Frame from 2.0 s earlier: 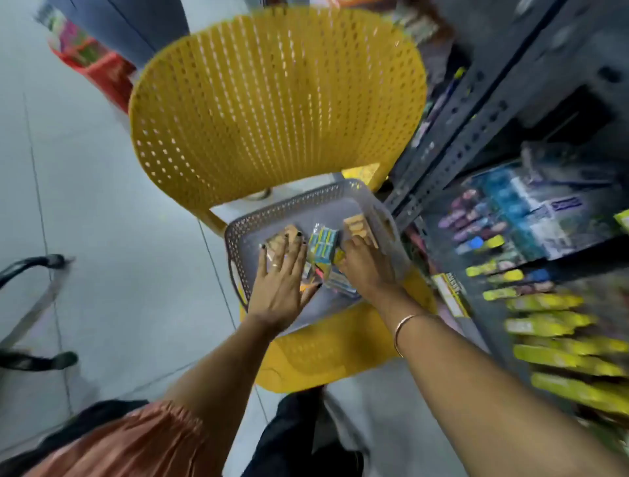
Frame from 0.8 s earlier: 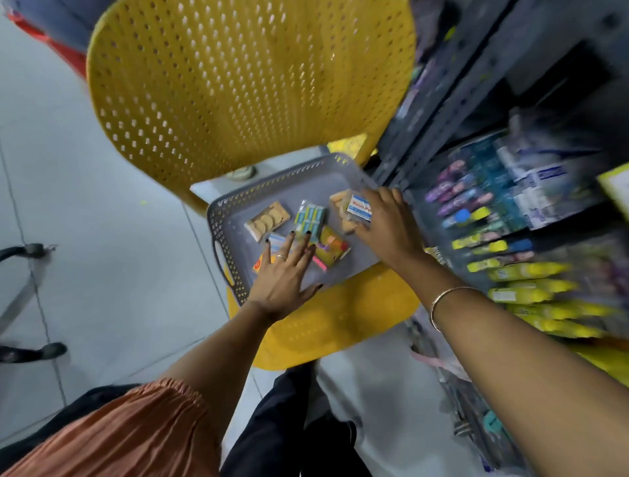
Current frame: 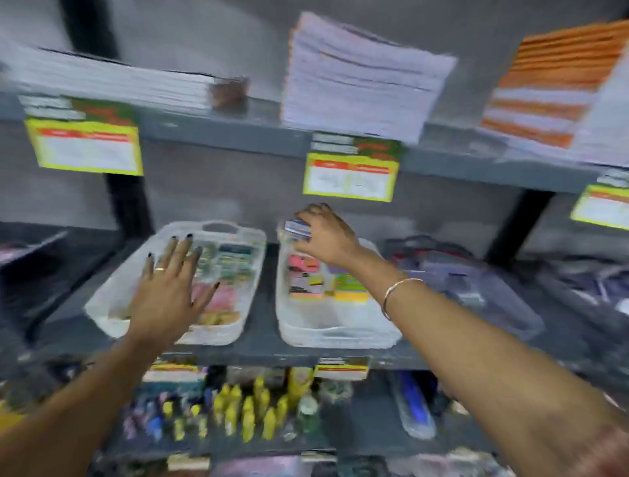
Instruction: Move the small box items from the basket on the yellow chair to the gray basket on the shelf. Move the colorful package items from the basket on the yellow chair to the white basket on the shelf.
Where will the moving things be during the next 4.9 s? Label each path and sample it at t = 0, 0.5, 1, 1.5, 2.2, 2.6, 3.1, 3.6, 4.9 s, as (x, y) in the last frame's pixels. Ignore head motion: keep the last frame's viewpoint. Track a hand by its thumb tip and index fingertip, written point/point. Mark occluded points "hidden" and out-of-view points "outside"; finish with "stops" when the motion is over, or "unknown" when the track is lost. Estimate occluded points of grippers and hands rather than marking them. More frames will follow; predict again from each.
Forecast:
small clear box with blue-white label: (297, 229) (460, 283) (483, 298) (475, 299) stops
yellow and pink sticky-note package: outside outside outside outside outside outside outside outside (1, 400)
left hand: (218, 280)/(194, 259) (451, 311)/(426, 280) (472, 329)/(448, 299) (473, 336)/(453, 306) (466, 325)/(452, 293) (258, 312)/(241, 300) outside outside outside
right hand: (295, 245)/(299, 228) (464, 298)/(466, 285) (467, 323)/(451, 304) (468, 328)/(452, 311) (461, 290)/(450, 278) (299, 244)/(292, 238) (33, 460)/(27, 446) outside (39, 418)/(26, 360)

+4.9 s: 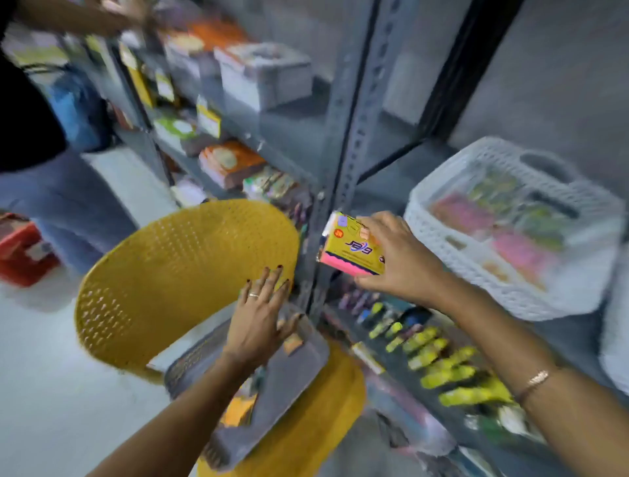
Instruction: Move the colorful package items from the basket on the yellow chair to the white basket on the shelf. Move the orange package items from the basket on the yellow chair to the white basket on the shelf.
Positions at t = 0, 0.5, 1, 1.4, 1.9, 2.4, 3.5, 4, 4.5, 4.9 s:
yellow and pink sticky-note package: (353, 246) outside outside outside outside stops
orange package of biscuit shapes: (292, 342) (292, 342) (292, 342) (292, 342) (292, 342) (292, 342) (280, 335) (275, 306) (397, 169) (491, 207)
left hand: (305, 308)/(292, 285) (606, 407)/(602, 364) (604, 403)/(556, 353) (614, 395)/(601, 330) (604, 402)/(588, 347) (340, 391)/(324, 362) (261, 448)/(247, 430) (260, 404)/(245, 384) (371, 249)/(357, 219) (404, 245)/(385, 210)
right hand: (363, 276)/(361, 219) outside outside outside outside (356, 292)/(347, 281) (287, 351)/(293, 327) (284, 313)/(290, 295) (409, 191)/(409, 157) (505, 229)/(507, 199)

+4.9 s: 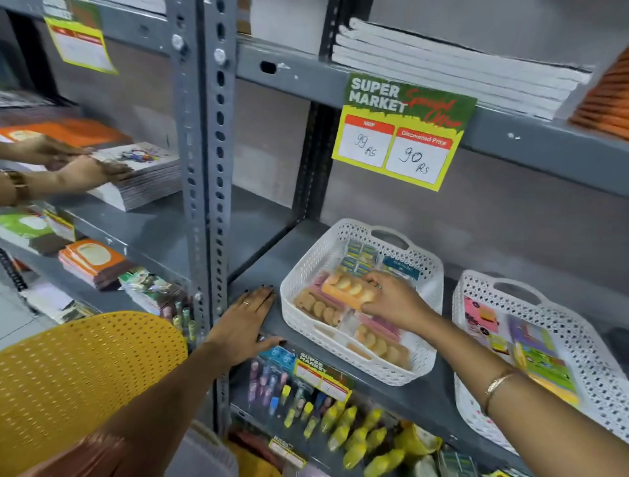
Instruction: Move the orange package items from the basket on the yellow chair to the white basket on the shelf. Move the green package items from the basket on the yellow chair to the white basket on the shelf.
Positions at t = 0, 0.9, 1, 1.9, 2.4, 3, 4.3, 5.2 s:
orange package of biscuit shapes: (349, 288) (320, 302) (319, 302) hidden hidden hidden (323, 302) (323, 302)
green-blue striped package: outside outside outside outside outside (160, 456) (394, 284) (394, 290)
left hand: (287, 334)/(269, 298) (285, 334)/(274, 291) (284, 335)/(276, 289) outside outside outside (292, 334)/(275, 304) (293, 333)/(276, 302)
right hand: (362, 307)/(360, 278) (327, 323)/(330, 291) (326, 324)/(329, 291) (173, 473)/(176, 452) outside (170, 464)/(166, 425) (393, 299)/(397, 288) (384, 291)/(392, 277)

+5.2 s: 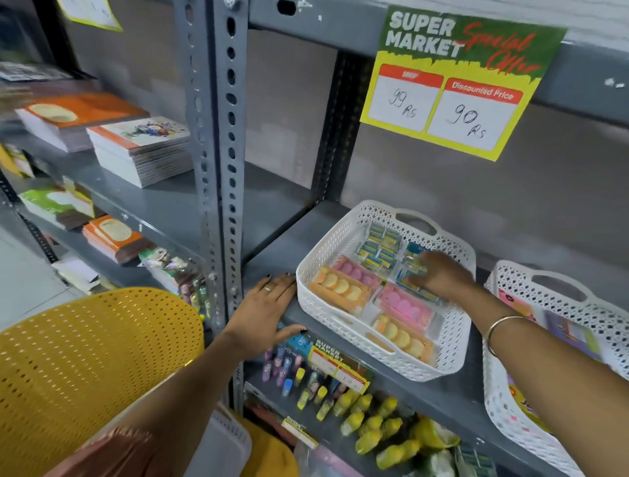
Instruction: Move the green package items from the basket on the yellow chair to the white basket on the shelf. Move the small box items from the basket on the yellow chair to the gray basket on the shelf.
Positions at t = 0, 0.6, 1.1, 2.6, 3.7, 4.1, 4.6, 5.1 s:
small clear box with blue-white label: outside outside outside (572, 290) outside outside outside outside
left hand: (308, 319)/(292, 285) outside/(114, 459) outside (502, 401)/(467, 322) outside outside outside outside
right hand: (407, 278)/(418, 264) (155, 410)/(168, 398) outside (577, 321)/(580, 303) outside outside outside outside

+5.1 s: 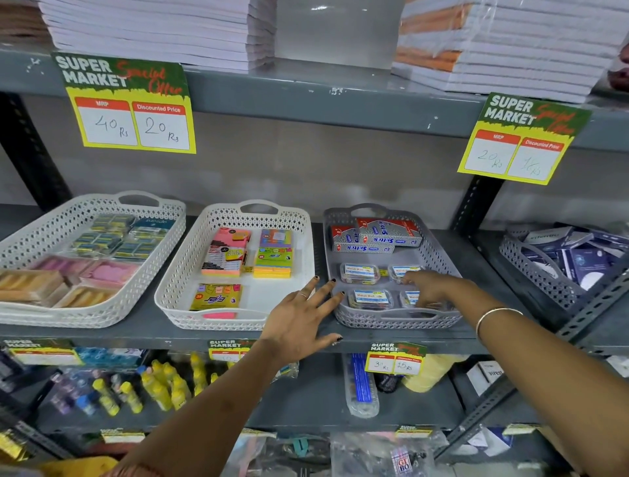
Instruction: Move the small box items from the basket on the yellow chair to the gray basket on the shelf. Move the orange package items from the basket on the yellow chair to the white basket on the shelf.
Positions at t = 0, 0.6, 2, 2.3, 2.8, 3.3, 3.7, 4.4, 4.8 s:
orange package with black stripes: outside outside outside outside outside outside (204, 224) (269, 291) (268, 295)
left hand: (343, 330)/(344, 286) (255, 348)/(249, 303) outside outside outside outside (142, 288)/(140, 261) (210, 304)/(210, 293) (209, 305)/(211, 287)
right hand: (416, 307)/(403, 282) (236, 242)/(227, 230) outside outside outside outside (206, 244)/(221, 209) (273, 309)/(278, 272) (275, 310)/(273, 275)

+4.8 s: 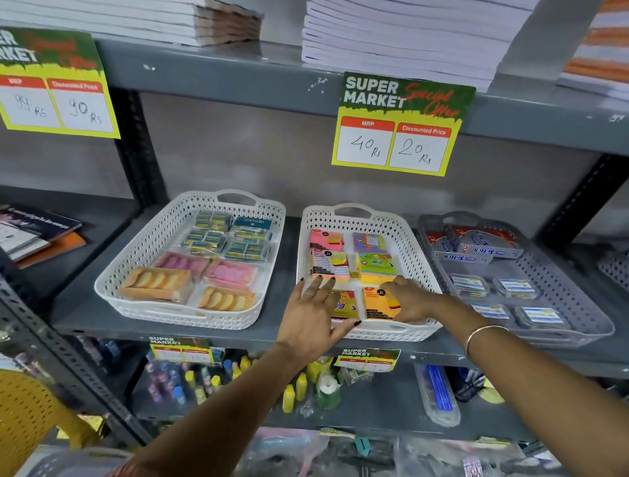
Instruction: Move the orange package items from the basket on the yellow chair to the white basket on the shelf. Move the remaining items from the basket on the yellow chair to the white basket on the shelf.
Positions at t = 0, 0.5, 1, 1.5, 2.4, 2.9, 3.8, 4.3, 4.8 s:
tan package of biscuit shapes: outside outside outside outside outside outside (220, 284) (219, 291) (215, 292)
left hand: (356, 315)/(336, 294) (336, 312)/(318, 273) (74, 433)/(44, 418) outside outside outside (134, 327)/(113, 310) stops
right hand: (391, 319)/(380, 282) (343, 252)/(332, 228) (66, 330)/(44, 318) outside outside outside (227, 302)/(230, 285) (223, 305)/(226, 276) (211, 305)/(227, 289)

